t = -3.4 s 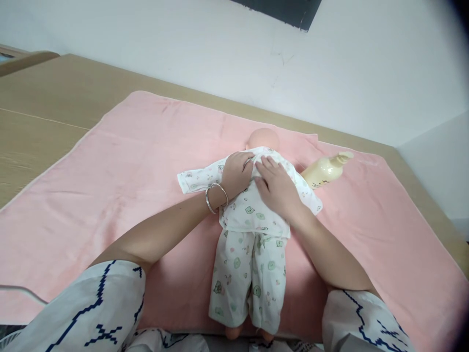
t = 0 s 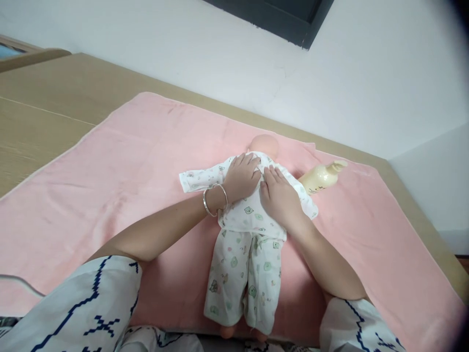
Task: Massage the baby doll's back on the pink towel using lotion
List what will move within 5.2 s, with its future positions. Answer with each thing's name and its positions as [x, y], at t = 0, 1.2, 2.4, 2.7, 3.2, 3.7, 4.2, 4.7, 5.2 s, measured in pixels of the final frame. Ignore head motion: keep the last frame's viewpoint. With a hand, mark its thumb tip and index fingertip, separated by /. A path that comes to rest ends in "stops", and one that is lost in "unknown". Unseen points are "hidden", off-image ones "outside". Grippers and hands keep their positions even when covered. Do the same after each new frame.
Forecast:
left hand: [257, 171]/[262, 161] [262, 178]/[262, 162] [262, 179]/[263, 164] [258, 173]/[258, 161] [257, 171]/[258, 167] [260, 174]/[262, 163] [259, 171]/[260, 159] [262, 179]/[262, 164] [261, 178]/[262, 164]
right hand: [264, 181]/[264, 167] [269, 173]/[270, 162] [268, 173]/[267, 162] [264, 181]/[262, 167] [259, 187]/[259, 169] [266, 177]/[267, 164] stops

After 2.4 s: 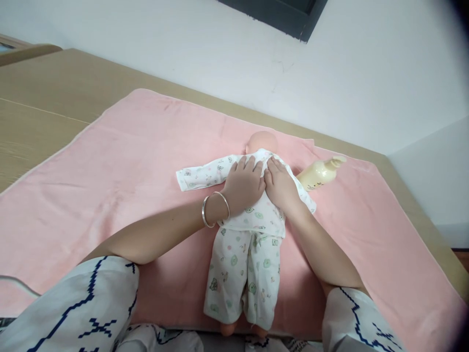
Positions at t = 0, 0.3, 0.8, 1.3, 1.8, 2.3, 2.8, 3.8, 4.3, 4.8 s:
left hand: [261, 176]/[261, 161] [257, 171]/[256, 159] [255, 169]/[256, 164] [258, 172]/[260, 160] [257, 168]/[259, 156] [261, 176]/[261, 161] [259, 175]/[260, 161] [255, 168]/[256, 159] [260, 175]/[260, 161] [258, 173]/[256, 155]
right hand: [267, 170]/[266, 159] [263, 178]/[260, 164] [257, 184]/[257, 167] [264, 174]/[265, 161] [265, 170]/[265, 157] [264, 172]/[265, 157] [265, 173]/[262, 164] [264, 179]/[259, 172] [267, 169]/[265, 162] [267, 177]/[264, 172]

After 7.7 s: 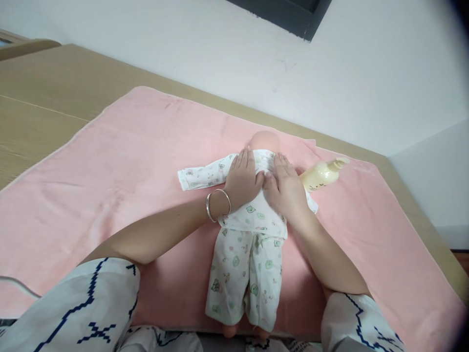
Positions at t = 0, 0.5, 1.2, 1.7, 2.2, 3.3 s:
left hand: [261, 172]/[253, 151] [259, 172]/[257, 151] [257, 169]/[259, 158] [258, 169]/[260, 160] [304, 151]/[307, 153] [306, 157]/[307, 154]
right hand: [268, 174]/[272, 157] [268, 171]/[266, 155] [271, 169]/[270, 149] [261, 173]/[258, 159] [332, 158]/[319, 146] [335, 161]/[328, 163]

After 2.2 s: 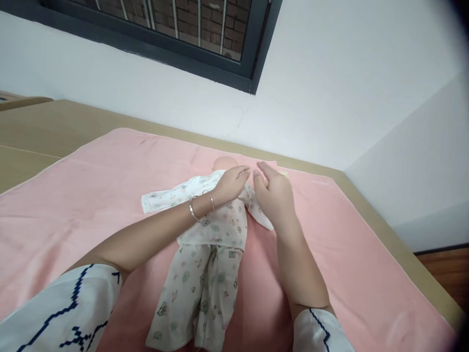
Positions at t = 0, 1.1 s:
right hand: [258, 172]/[255, 164] [277, 176]/[275, 178]

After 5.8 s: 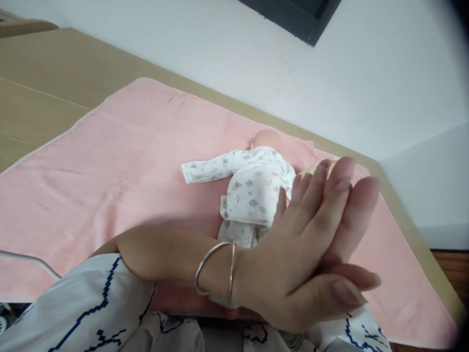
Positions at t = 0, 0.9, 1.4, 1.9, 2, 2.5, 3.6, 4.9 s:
left hand: [384, 304]/[366, 176] [298, 171]/[308, 142] [262, 133]/[277, 130] [261, 143]/[268, 153] [258, 148]/[263, 158] [257, 148]/[262, 159] [261, 151]/[265, 162] [263, 157]/[269, 156]

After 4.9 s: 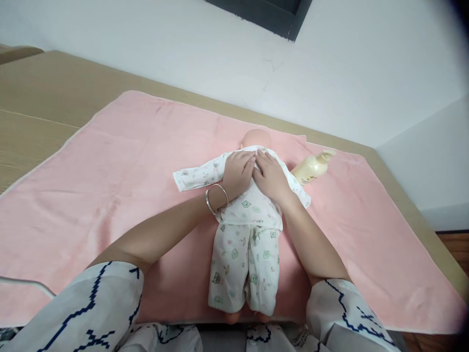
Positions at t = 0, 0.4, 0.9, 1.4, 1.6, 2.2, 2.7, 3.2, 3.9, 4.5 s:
left hand: [252, 157]/[259, 156] [252, 157]/[258, 159] [249, 160]/[255, 157] [248, 160]/[252, 155] [249, 161]/[252, 155] [248, 162]/[251, 155] [251, 166]/[252, 156] [252, 167]/[249, 156] [255, 170]/[252, 159] [255, 171]/[253, 160]
right hand: [253, 169]/[248, 155] [253, 170]/[248, 158] [250, 168]/[247, 158] [252, 175]/[247, 163] [253, 171]/[253, 157] [254, 167]/[260, 153] [262, 166]/[265, 156] [259, 174]/[261, 161] [262, 170]/[261, 160] [262, 167]/[260, 158]

